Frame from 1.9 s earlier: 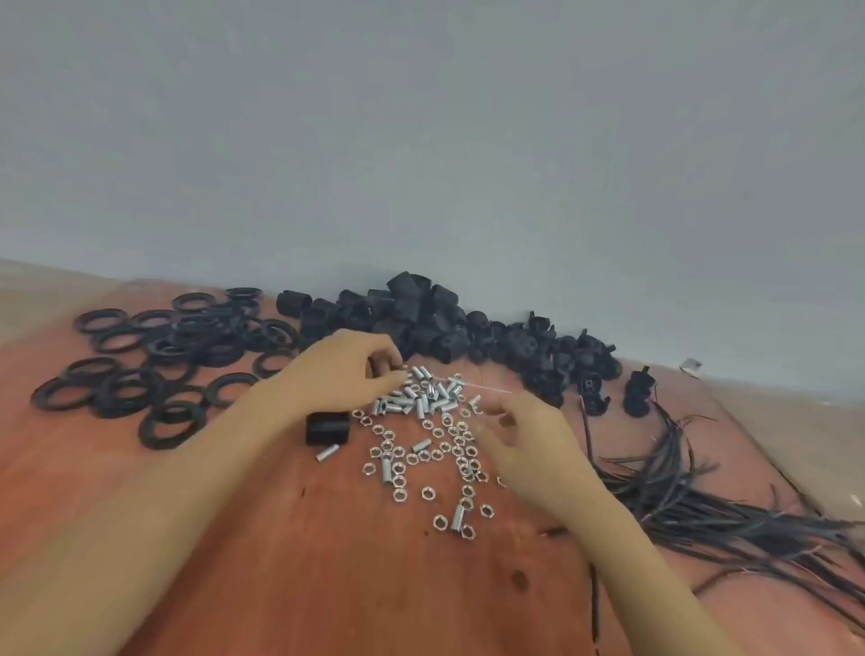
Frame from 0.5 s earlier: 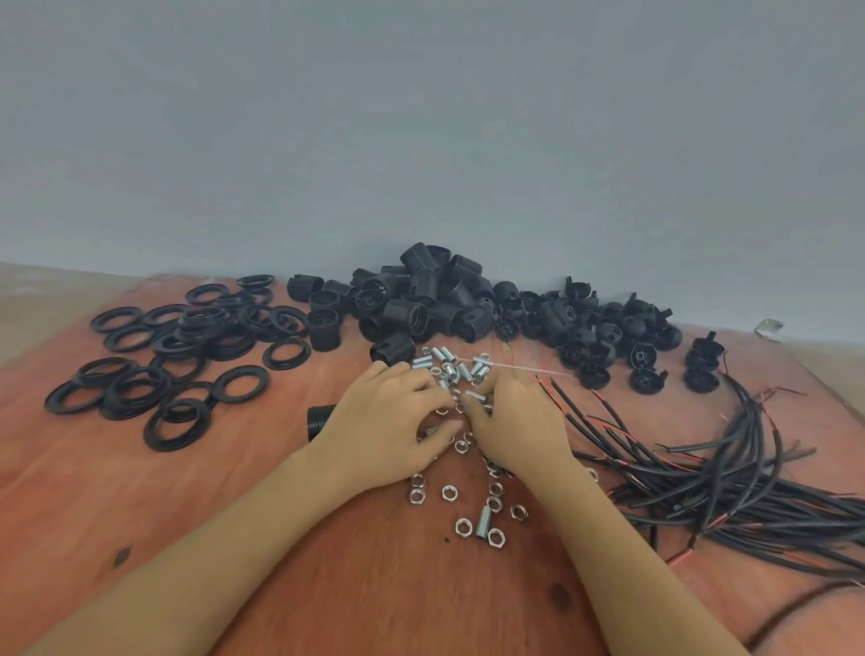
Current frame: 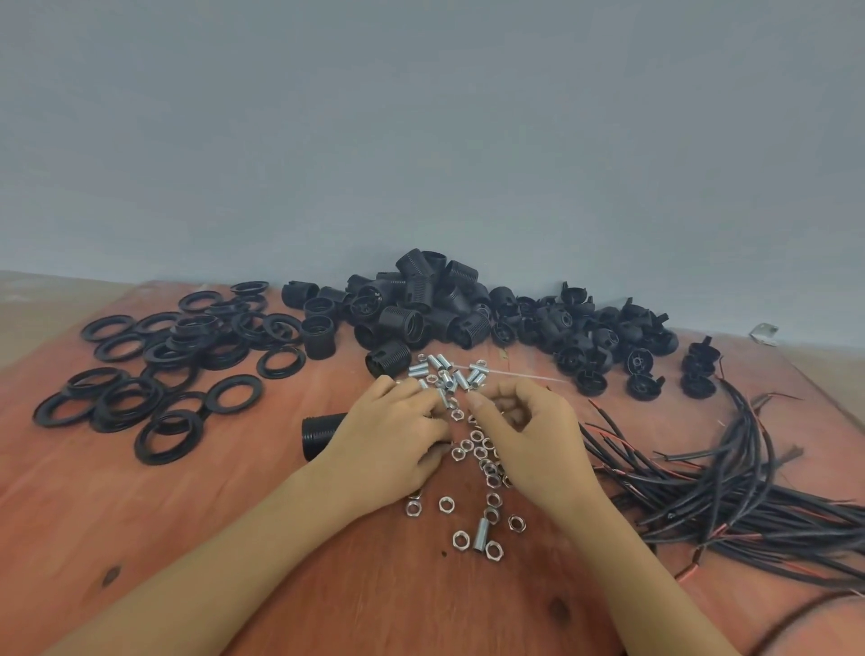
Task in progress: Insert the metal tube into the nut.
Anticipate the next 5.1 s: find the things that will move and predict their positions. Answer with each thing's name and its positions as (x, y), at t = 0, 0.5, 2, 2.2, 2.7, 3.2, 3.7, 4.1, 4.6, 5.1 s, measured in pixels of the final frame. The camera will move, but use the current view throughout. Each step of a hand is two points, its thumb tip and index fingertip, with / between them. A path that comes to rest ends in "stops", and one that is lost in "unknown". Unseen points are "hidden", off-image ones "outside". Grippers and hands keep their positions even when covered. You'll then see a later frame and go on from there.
threaded metal tube: hidden (470, 379) (454, 402) (455, 399) (455, 395) (465, 407) (455, 396) (464, 405) stops
metal hex nut: hidden (447, 377) (441, 399) (445, 398) (446, 394) (454, 406) stops
left hand: (450, 455)/(445, 451) (442, 386)/(454, 371) (444, 390)/(457, 409) (441, 392)/(455, 400) (444, 400)/(452, 380) (453, 415)/(457, 387) (447, 408)/(449, 384) stops
right hand: (469, 393)/(471, 398) (478, 389)/(476, 375) (468, 405)/(459, 387) (462, 406)/(454, 389) (463, 401)/(456, 387) (479, 383)/(468, 437) (460, 398)/(449, 402) (471, 378)/(453, 426) (474, 375)/(447, 434) (470, 374)/(446, 433)

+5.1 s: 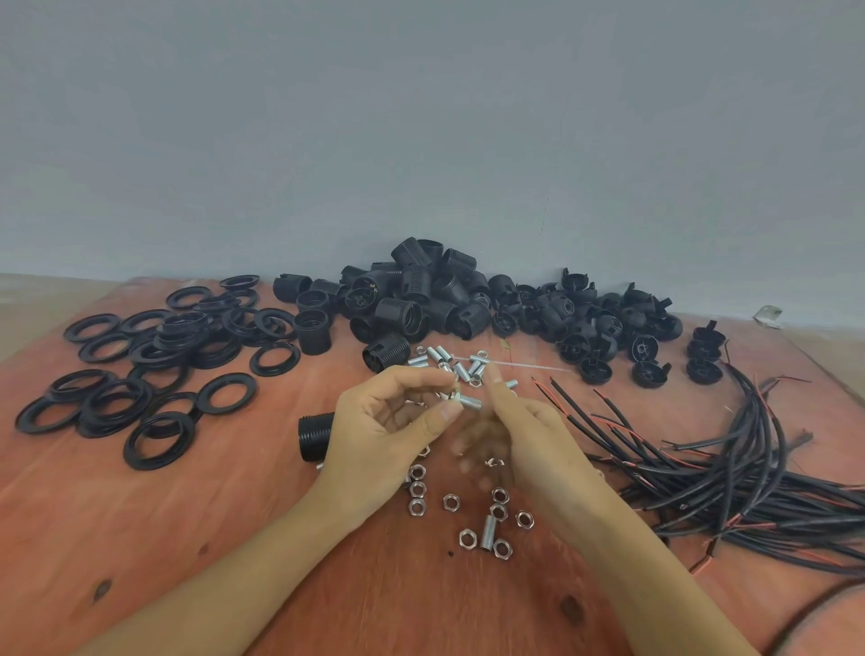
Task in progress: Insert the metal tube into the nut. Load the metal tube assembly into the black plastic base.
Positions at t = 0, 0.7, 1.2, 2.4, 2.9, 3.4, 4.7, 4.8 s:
metal hex nut: (454, 395) (451, 392) (452, 398) (462, 403) (457, 403) (461, 407) (471, 416) (462, 403)
black plastic base cap: hidden hidden hidden (558, 332) (475, 402) (478, 409) (489, 420) (481, 403)
left hand: (455, 409)/(452, 379) (454, 410)/(452, 380) (454, 413)/(451, 380) (451, 400)/(465, 395) (451, 405)/(457, 396) (455, 413)/(458, 401) (465, 421)/(470, 408) (454, 412)/(459, 398)
right hand: (474, 367)/(450, 430) (463, 373)/(444, 427) (466, 371)/(448, 431) (548, 351)/(553, 353) (470, 437)/(476, 377) (479, 418)/(478, 381) (519, 360)/(492, 449) (532, 350)/(470, 403)

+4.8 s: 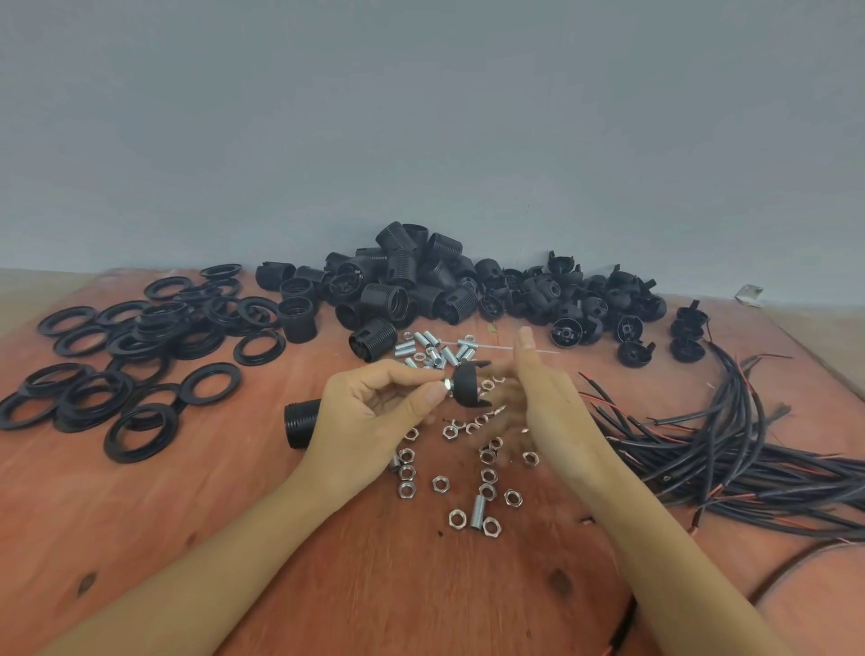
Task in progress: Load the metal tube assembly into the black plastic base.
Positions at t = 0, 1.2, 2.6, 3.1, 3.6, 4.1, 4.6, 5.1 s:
threaded metal tube: (443, 385) (438, 381) hidden (437, 385) (464, 432) (448, 440) (446, 409) (448, 422)
metal hex nut: (449, 385) (442, 381) hidden (441, 385) (469, 432) (456, 437) (458, 409) (457, 422)
black plastic base cap: (468, 384) (460, 383) (418, 354) (457, 386) (486, 431) (474, 433) (478, 409) (477, 422)
black two-core wire: hidden hidden (519, 391) (535, 407) (525, 421) (525, 412) (507, 406) (433, 426)
left hand: (440, 395)/(445, 381) (435, 388)/(439, 377) (394, 351)/(422, 343) (435, 383)/(443, 370) (464, 438)/(468, 429) (452, 448)/(446, 437) (451, 418)/(476, 387) (445, 423)/(464, 397)
right hand: (517, 330)/(457, 385) (584, 292)/(538, 342) (482, 370)/(475, 385) (485, 386)/(470, 374) (503, 384)/(487, 347) (528, 372)/(504, 360) (511, 356)/(491, 364) (508, 352)/(495, 356)

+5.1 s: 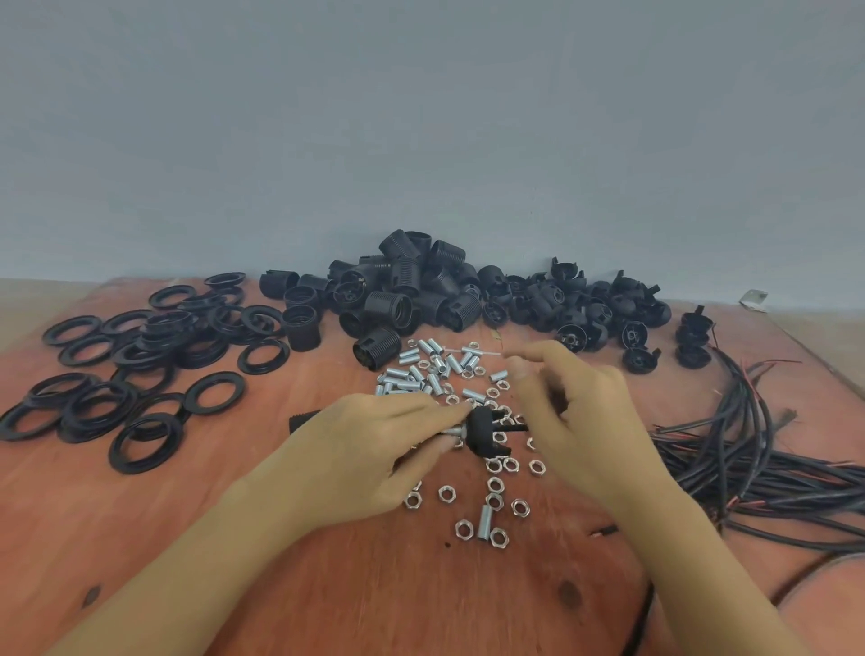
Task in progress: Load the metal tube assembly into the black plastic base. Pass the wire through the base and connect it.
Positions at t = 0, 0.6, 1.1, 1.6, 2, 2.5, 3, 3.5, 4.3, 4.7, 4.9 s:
threaded metal tube: (454, 431) (460, 456) (437, 451) hidden hidden hidden hidden hidden hidden hidden hidden
metal hex nut: (464, 431) (466, 455) (442, 447) hidden hidden hidden hidden hidden hidden hidden hidden
black plastic base cap: (484, 431) (485, 452) (459, 437) (434, 416) (405, 424) (401, 423) (386, 419) (365, 404) (383, 423) stops
black two-core wire: (439, 436) (362, 454) (342, 485) (323, 491) (305, 498) (308, 495) (284, 503) (273, 503) (288, 502) stops
black plastic lamp socket body: hidden hidden hidden hidden hidden hidden hidden (452, 294) (492, 399) (483, 403) (481, 404)
left hand: (452, 433)/(471, 406) (453, 463)/(469, 439) (447, 456)/(472, 421) (462, 416)/(467, 411) (446, 422)/(440, 429) (457, 400)/(439, 432) (435, 391)/(428, 415) (415, 371)/(419, 391) (438, 391)/(448, 389) stops
right hand: (514, 360)/(501, 364) (501, 376)/(499, 367) (489, 396)/(483, 367) (462, 406)/(469, 353) (450, 407)/(463, 366) (457, 397)/(469, 363) (396, 313)/(407, 287) (463, 286)/(457, 276) (502, 370)/(466, 387) (493, 373)/(457, 387) (493, 372)/(458, 385)

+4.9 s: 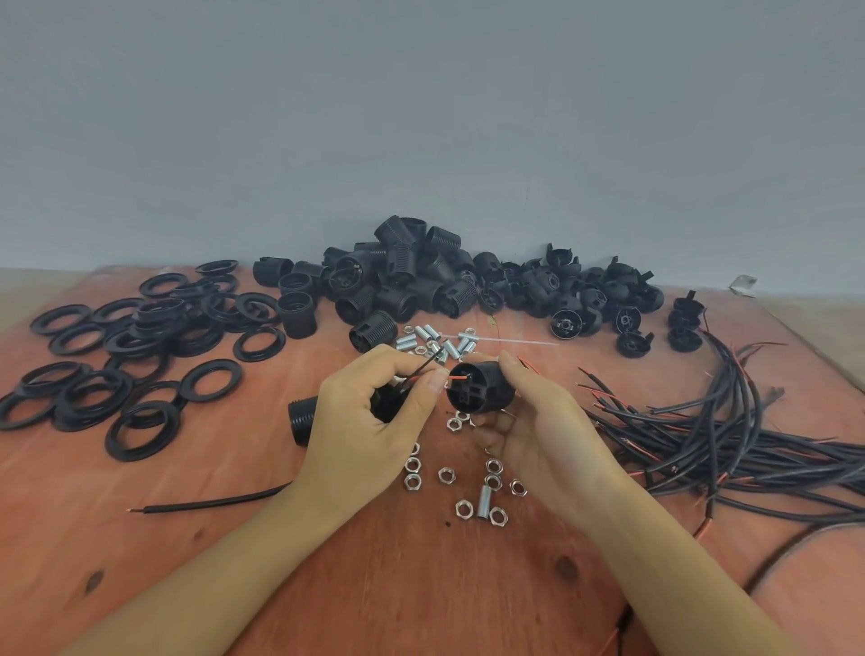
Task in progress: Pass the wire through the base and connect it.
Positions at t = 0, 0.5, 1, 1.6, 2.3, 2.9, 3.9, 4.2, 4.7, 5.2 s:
black plastic base cap: (388, 402) (387, 402) (387, 402) (385, 404) (393, 411) (394, 412) (390, 408) (392, 416) (391, 412) (394, 419)
black plastic lamp socket body: (480, 387) (506, 406) (502, 410) (503, 408) (484, 405) (482, 404) (485, 395) (481, 400) (481, 394) (485, 403)
left hand: (439, 369)/(446, 372) (439, 370)/(444, 380) (438, 372)/(444, 387) (437, 370)/(434, 381) (443, 376)/(445, 383) (442, 379)/(448, 383) (443, 378)/(449, 374) (443, 384)/(451, 374) (448, 377)/(454, 373) (444, 393)/(454, 379)
right hand: (491, 355)/(456, 368) (454, 395)/(453, 384) (456, 388)/(456, 393) (478, 358)/(478, 397) (477, 361)/(455, 388) (478, 359)/(444, 381) (481, 361)/(463, 375) (482, 367)/(460, 384) (479, 366)/(465, 374) (476, 374)/(464, 388)

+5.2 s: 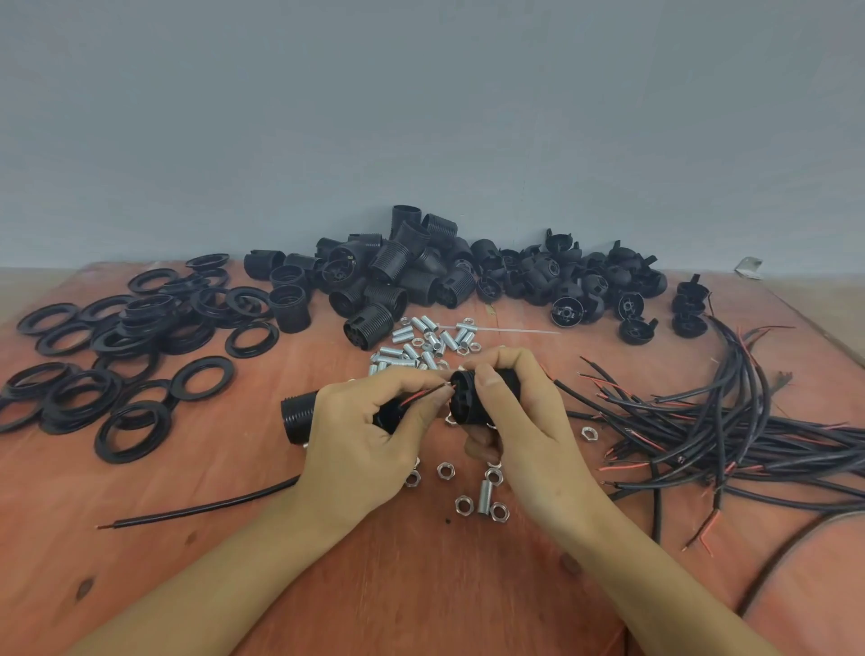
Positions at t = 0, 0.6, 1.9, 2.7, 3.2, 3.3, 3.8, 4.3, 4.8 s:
black two-core wire: (296, 479) (299, 480) (307, 473) (297, 475) (294, 477) (293, 477) (291, 479) (281, 492) (280, 495)
right hand: (474, 367)/(462, 382) (470, 374)/(458, 389) (472, 375)/(459, 377) (494, 338)/(454, 368) unknown

